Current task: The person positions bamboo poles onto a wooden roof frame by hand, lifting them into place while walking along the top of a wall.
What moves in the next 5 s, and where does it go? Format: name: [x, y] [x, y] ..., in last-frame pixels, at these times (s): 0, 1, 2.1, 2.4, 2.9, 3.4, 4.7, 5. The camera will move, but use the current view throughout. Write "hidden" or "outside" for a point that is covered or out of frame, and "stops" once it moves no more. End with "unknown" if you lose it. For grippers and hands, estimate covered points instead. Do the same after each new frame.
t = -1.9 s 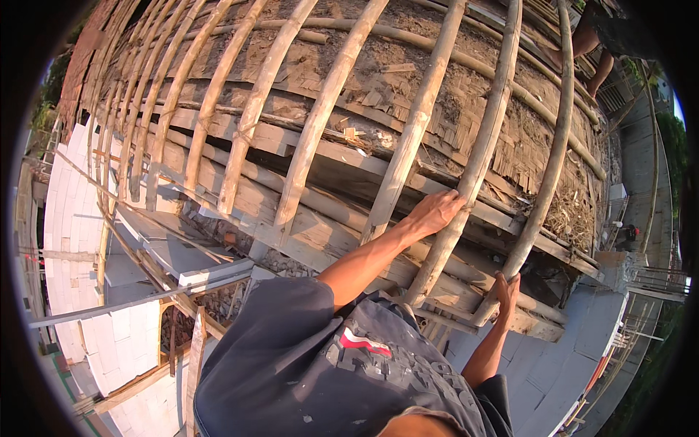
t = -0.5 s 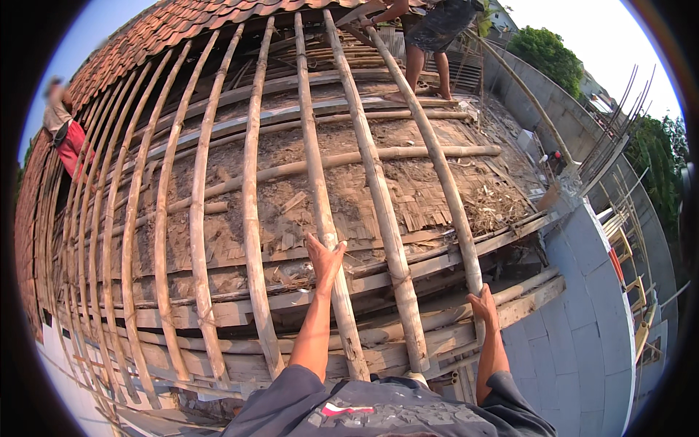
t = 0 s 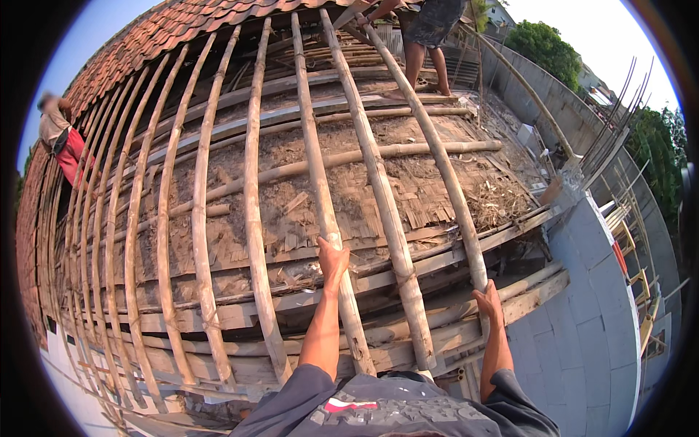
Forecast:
long bamboo pole: [440, 156] [442, 158] [442, 158] [441, 157] [442, 157] [443, 157] [425, 125] [424, 123]

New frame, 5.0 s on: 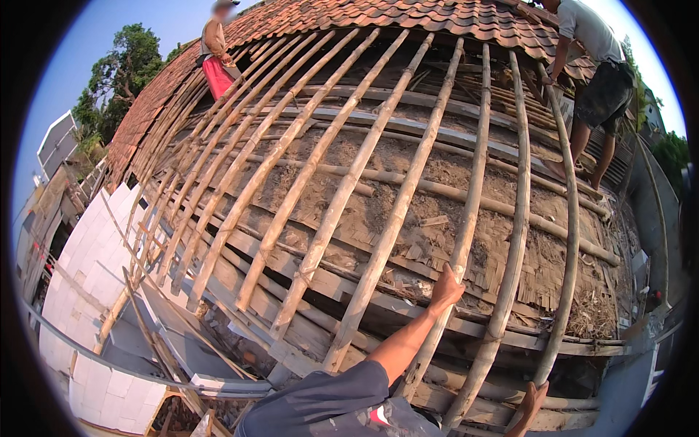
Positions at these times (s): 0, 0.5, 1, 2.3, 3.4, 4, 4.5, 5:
long bamboo pole: [572, 208] [573, 209] [574, 214] [576, 221] [574, 250] [574, 216] stops

